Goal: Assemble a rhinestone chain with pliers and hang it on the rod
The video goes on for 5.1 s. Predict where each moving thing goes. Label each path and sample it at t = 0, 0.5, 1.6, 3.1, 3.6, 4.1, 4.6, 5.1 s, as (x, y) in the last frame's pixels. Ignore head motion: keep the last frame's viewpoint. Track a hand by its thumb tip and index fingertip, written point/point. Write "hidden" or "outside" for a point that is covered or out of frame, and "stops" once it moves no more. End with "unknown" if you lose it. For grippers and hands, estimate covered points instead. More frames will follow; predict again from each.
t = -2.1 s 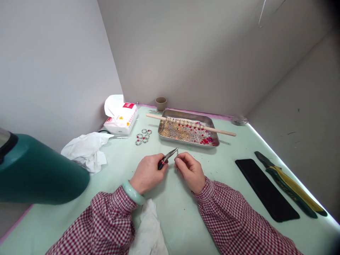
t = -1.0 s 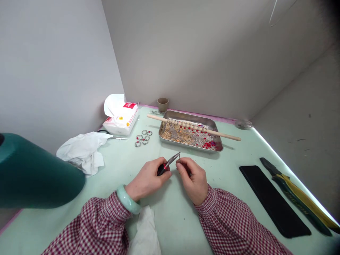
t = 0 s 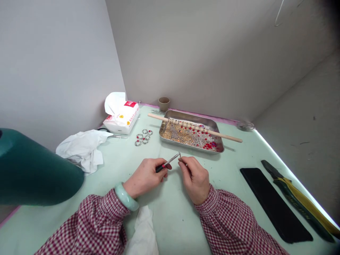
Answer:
small black and red needle-nose pliers: (165, 165) (165, 165) (167, 165) (165, 172) (168, 170) (167, 171) (169, 172) (172, 171)
short rhinestone chain: (181, 158) (182, 157) (181, 157) (180, 164) (183, 161) (183, 164) (183, 167) (184, 153)
left hand: (169, 169)/(170, 173) (170, 168)/(172, 172) (170, 168)/(166, 174) (176, 176)/(165, 179) (170, 173)/(173, 177) (168, 173)/(178, 173) (164, 175)/(183, 168) (171, 180)/(179, 176)

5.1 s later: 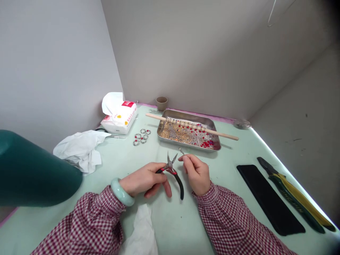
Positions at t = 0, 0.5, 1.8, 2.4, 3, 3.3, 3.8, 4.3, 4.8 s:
small black and red needle-nose pliers: (170, 169) (165, 158) (162, 166) (159, 160) (162, 170) (165, 172) (176, 170) (172, 173) (173, 172)
short rhinestone chain: (182, 152) (181, 152) (169, 165) hidden hidden hidden hidden (158, 151) (163, 153)
left hand: (169, 178)/(177, 174) (166, 170)/(176, 158) (172, 168)/(178, 165) (167, 157)/(171, 155) (174, 171)/(174, 148) (174, 166)/(171, 143) (158, 152)/(162, 143) (160, 152)/(163, 160) (161, 155)/(166, 158)
right hand: (185, 158)/(180, 161) (183, 158)/(179, 164) (175, 169)/(173, 176) (177, 167)/(169, 159) (171, 178)/(156, 181) (163, 189)/(152, 171) (185, 174)/(183, 189) (178, 170)/(182, 191) (177, 164)/(180, 187)

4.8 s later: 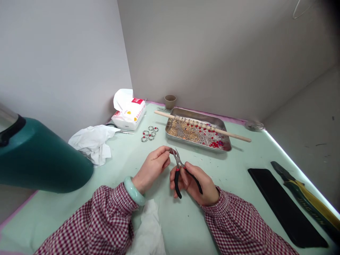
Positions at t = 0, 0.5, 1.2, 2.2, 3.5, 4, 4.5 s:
small black and red needle-nose pliers: (182, 169) (180, 169) (181, 169) (191, 169) (185, 166) stops
right hand: (186, 162)/(189, 185) (183, 163)/(188, 185) (184, 163)/(185, 175) (191, 163)/(182, 171) (182, 169)/(176, 165) stops

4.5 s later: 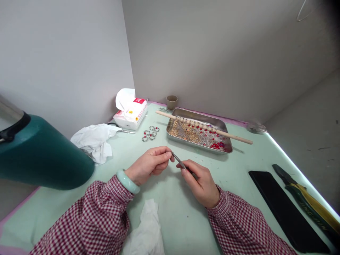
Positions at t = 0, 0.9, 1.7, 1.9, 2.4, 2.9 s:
right hand: (183, 171)/(177, 168) (182, 169)/(178, 165) (183, 167)/(176, 170) (184, 165)/(175, 172) (184, 164)/(175, 166) (186, 164)/(177, 174)

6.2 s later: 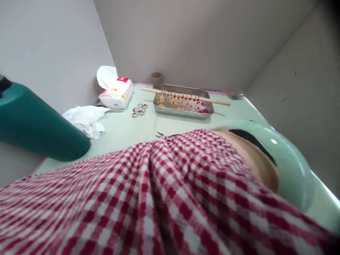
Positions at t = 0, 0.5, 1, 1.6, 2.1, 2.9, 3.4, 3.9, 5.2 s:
short rhinestone chain: hidden hidden hidden (157, 126) (163, 127) (170, 122) (170, 125) (171, 128) (171, 128)

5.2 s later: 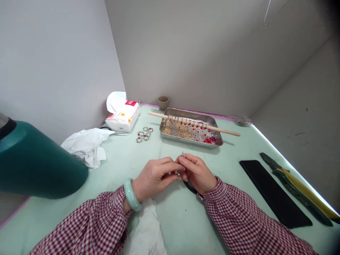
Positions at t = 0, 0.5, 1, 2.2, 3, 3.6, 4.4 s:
short rhinestone chain: (180, 165) (180, 160) (179, 158) (183, 158) (178, 167) (177, 164) (176, 165)
left hand: (179, 175)/(187, 173) (181, 178)/(184, 178) (172, 156)/(177, 164) (177, 161)/(180, 165) (177, 165)/(178, 174) (176, 162)/(178, 170) (175, 164)/(176, 171)
right hand: (179, 158)/(178, 166) (176, 163)/(177, 171) (184, 157)/(176, 156) (185, 155)/(180, 160) (180, 163)/(179, 175) (181, 158)/(180, 170) (178, 160)/(180, 171)

